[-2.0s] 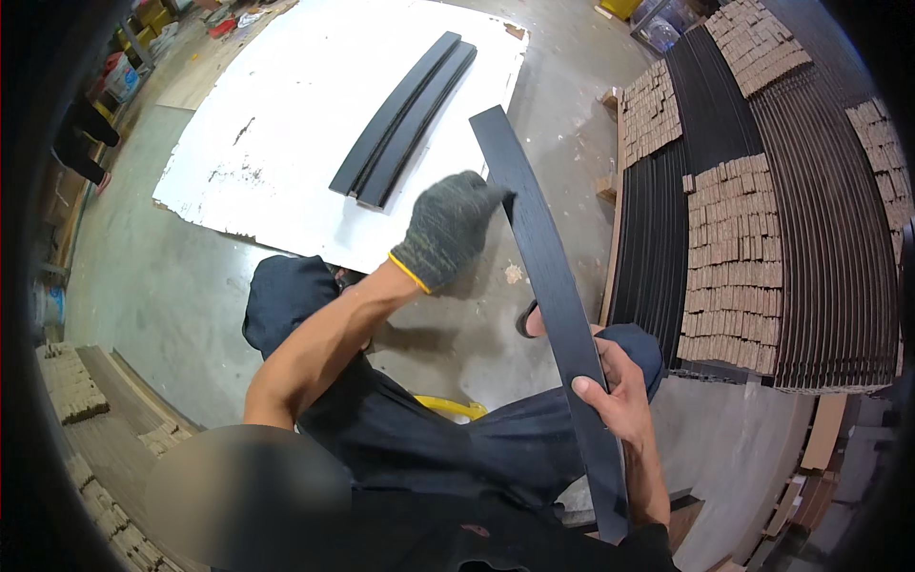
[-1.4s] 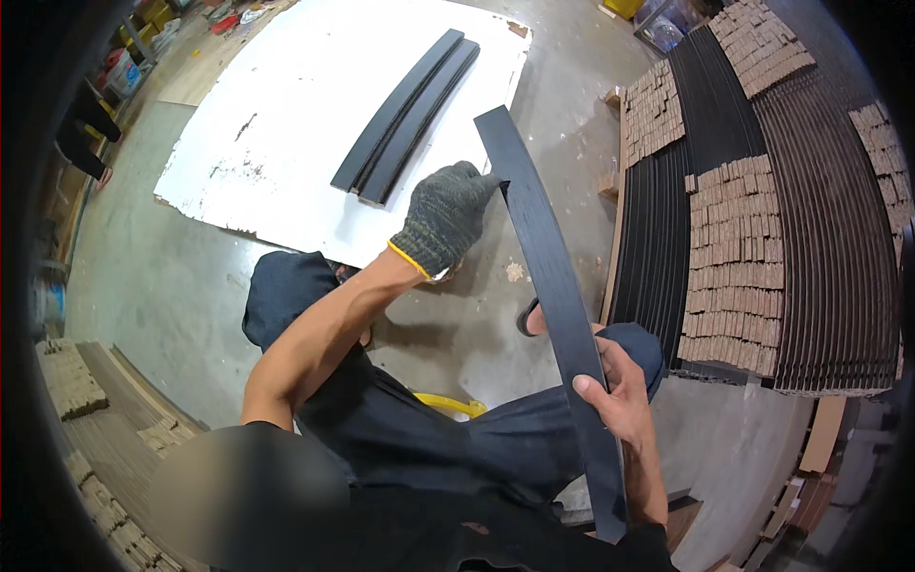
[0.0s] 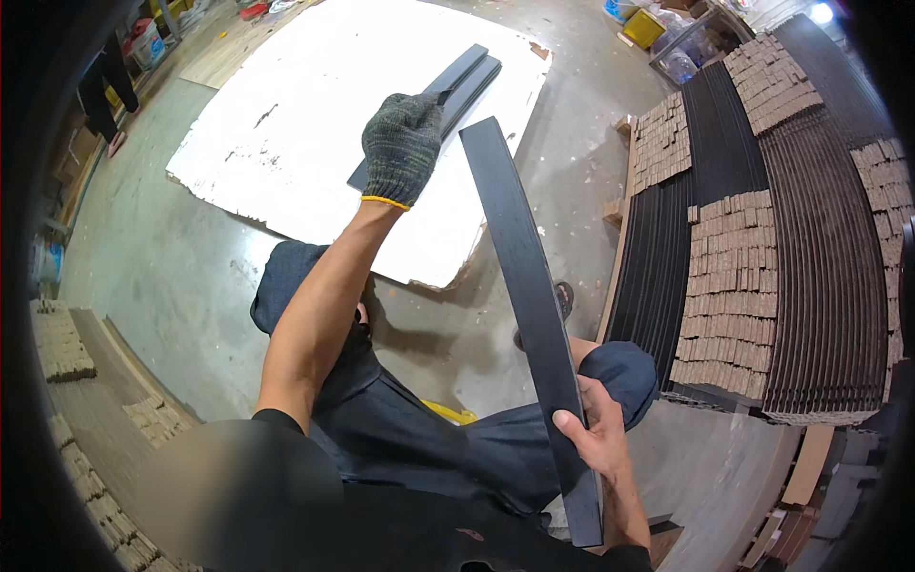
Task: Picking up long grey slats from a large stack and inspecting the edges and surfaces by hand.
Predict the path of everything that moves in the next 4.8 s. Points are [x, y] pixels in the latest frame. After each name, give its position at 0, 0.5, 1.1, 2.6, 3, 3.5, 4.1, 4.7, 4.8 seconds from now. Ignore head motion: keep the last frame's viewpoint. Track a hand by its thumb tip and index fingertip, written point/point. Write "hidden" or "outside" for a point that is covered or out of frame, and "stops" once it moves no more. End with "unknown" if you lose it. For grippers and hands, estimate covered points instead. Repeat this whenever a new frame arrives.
long dark grey slat: [540, 317] [556, 297] [543, 300] [533, 307] [520, 302] [532, 317] [528, 312] [530, 317] [532, 324]
small black scraper blade: [442, 97] [464, 115] [494, 142] [495, 162] [476, 177] [518, 269] [488, 234] [502, 260] [528, 301]
left hand: [444, 114]/[445, 107] [541, 295]/[566, 285] [482, 150]/[487, 148] [485, 172]/[494, 161] [454, 186]/[473, 178] [488, 258]/[509, 245] [464, 246]/[483, 232] [480, 276]/[504, 259] [490, 303]/[518, 286]
right hand: [557, 413]/[566, 379] [567, 386]/[571, 354] [559, 334]/[563, 294] [531, 282]/[518, 250] [534, 272]/[501, 265] [546, 263]/[509, 269] [541, 266]/[508, 271] stops

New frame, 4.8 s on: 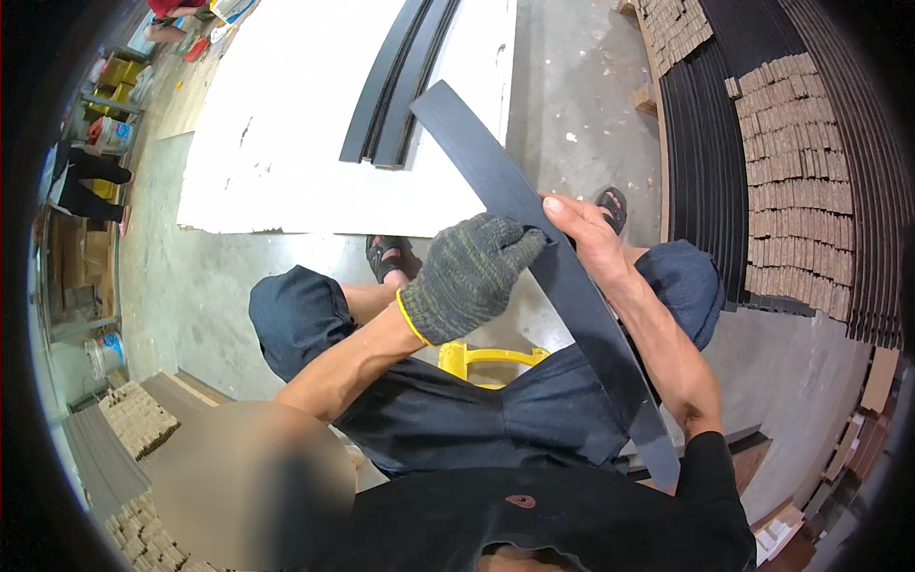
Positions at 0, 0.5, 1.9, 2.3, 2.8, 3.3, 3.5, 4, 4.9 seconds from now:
long dark grey slat: [560, 265] [552, 257] [542, 245] [446, 181] [488, 160] [494, 159] [491, 145] [514, 145] [548, 130]
small black scraper blade: [546, 240] [479, 184] [482, 182] [335, 87] [480, 132] [483, 133] [521, 179] [534, 188] [610, 345]
left hand: [500, 253]/[527, 226] [463, 206]/[485, 179] [486, 175]/[494, 159] [322, 82]/[326, 65] [466, 147]/[473, 132] [475, 158]/[483, 137] [507, 192]/[516, 176] [518, 202]/[528, 180] [564, 365]/[601, 350]
right hand: [549, 196]/[515, 206] [548, 192]/[513, 203] [520, 146]/[501, 162] [573, 260]/[526, 301] [569, 229]/[524, 258] [563, 212]/[519, 240] [557, 210]/[523, 239] [570, 201]/[541, 225] [594, 173]/[550, 189]

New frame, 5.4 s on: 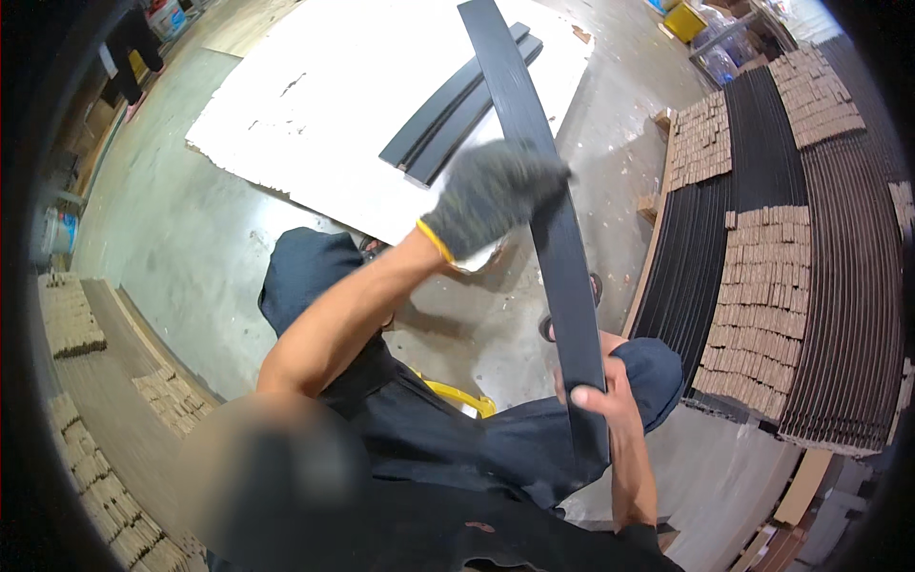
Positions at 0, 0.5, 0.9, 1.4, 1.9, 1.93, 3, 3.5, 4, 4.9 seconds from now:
long dark grey slat: [555, 229] [563, 278] [581, 261] [571, 256] [573, 257] [573, 257] [607, 277] [555, 281] [506, 131] [478, 85]
small black scraper blade: [565, 174] [416, 56] [510, 104] [515, 118] [518, 119] [518, 120] [453, 70] [454, 69] [403, 64] [393, 86]
left hand: [539, 188]/[561, 170] [411, 65]/[413, 64] [491, 111]/[497, 97] [504, 120]/[507, 109] [497, 120]/[508, 112] [496, 120]/[507, 112] [444, 84]/[444, 75] [449, 85]/[452, 75] [395, 80]/[400, 71] [382, 96]/[384, 90]
right hand: [582, 396]/[565, 379] [587, 489]/[571, 474] [585, 477]/[574, 462] [583, 471]/[574, 457] [581, 470]/[576, 456] [581, 470]/[576, 456] [578, 458]/[565, 426] [545, 362]/[544, 340] [488, 163]/[489, 171] [453, 131]/[459, 143]

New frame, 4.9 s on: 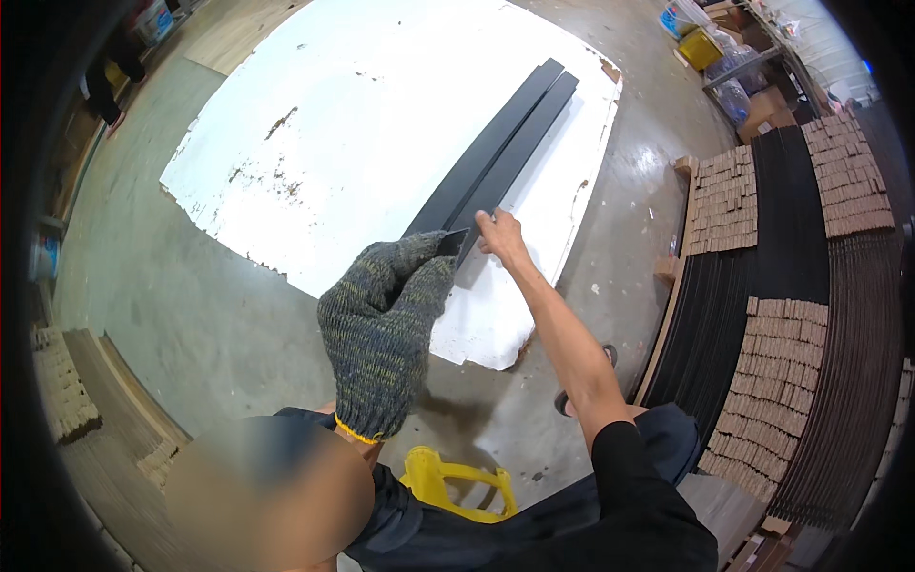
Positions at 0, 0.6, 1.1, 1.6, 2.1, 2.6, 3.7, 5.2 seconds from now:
long dark grey slat: [518, 154] [551, 175] stops
long dark grey slat: hidden hidden hidden hidden hidden hidden [641, 430] [610, 437]
small black scraper blade: [452, 242] [511, 209] [574, 258] [589, 265] [588, 271] [602, 311] [586, 213] [639, 421]
left hand: [438, 263]/[437, 244] [525, 231]/[529, 212] [575, 266]/[581, 257] [591, 280]/[597, 262] [590, 291]/[595, 271] [616, 309]/[612, 284] [572, 228]/[573, 206] [625, 425]/[644, 416]
right hand: [483, 210]/[488, 220] [530, 393]/[528, 370] [757, 517]/[767, 497] unknown

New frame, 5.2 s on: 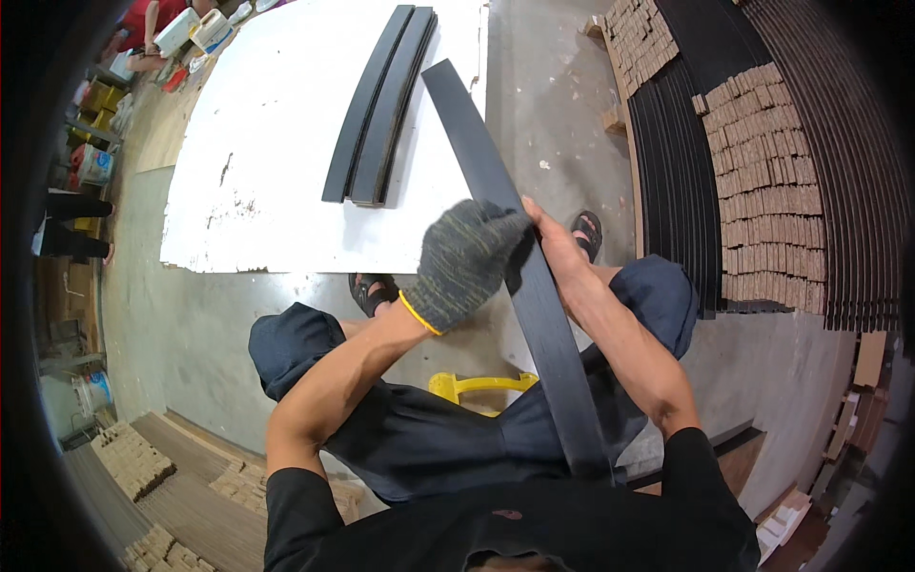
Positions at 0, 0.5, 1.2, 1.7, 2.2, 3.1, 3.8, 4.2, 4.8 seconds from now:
long dark grey slat: [526, 265] [551, 264] [585, 246] [601, 218] [597, 156] [624, 105] [521, 252] [527, 279] [544, 249]
small black scraper blade: [523, 226] [556, 238] [571, 359] [498, 242] [545, 297] [346, 107] [355, 94] [413, 121] [535, 231]
left hand: [508, 235]/[524, 218] [525, 253]/[549, 230] [537, 394]/[566, 376] [497, 261]/[509, 236] [521, 309]/[532, 290] [350, 117]/[350, 109] [344, 114]/[343, 99] [402, 139]/[404, 134] [513, 254]/[523, 224]
right hand: [525, 197]/[486, 218] [548, 156]/[506, 168] [628, 115]/[588, 117] [658, 124]/[623, 128] [614, 125]/[607, 135] [657, 92]/[584, 111] [585, 295]/[545, 294] [568, 289]/[530, 301] [556, 218]/[521, 234]

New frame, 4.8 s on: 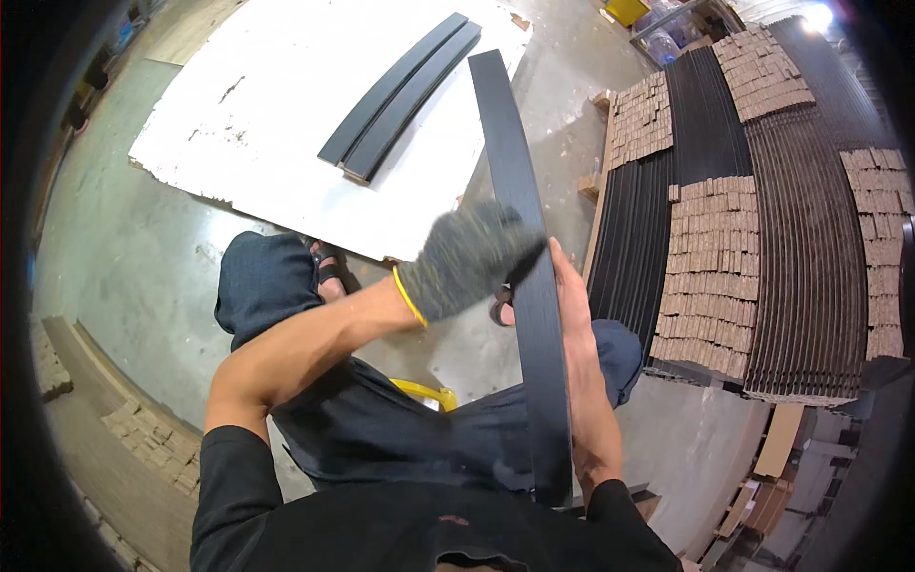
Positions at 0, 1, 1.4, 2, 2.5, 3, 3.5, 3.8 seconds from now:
long dark grey slat: [532, 265] [536, 258] [533, 258] [534, 246] [581, 197] [608, 185] [547, 198] [491, 179]
small black scraper blade: [539, 245] [521, 227] [516, 218] [538, 230] [531, 279] [524, 323] [492, 187] [329, 80]
left hand: [512, 258]/[534, 235] [496, 235]/[516, 218] [493, 230]/[516, 211] [508, 250]/[540, 227] [492, 341]/[521, 325] [511, 326]/[517, 312] [475, 196]/[479, 189] [331, 72]/[339, 68]
right hand: [550, 242]/[516, 247] [559, 230]/[518, 238] [557, 229]/[517, 237] [555, 174]/[510, 169] [620, 124]/[588, 117] [653, 156]/[617, 133] [535, 205]/[534, 200] [481, 183]/[481, 182]

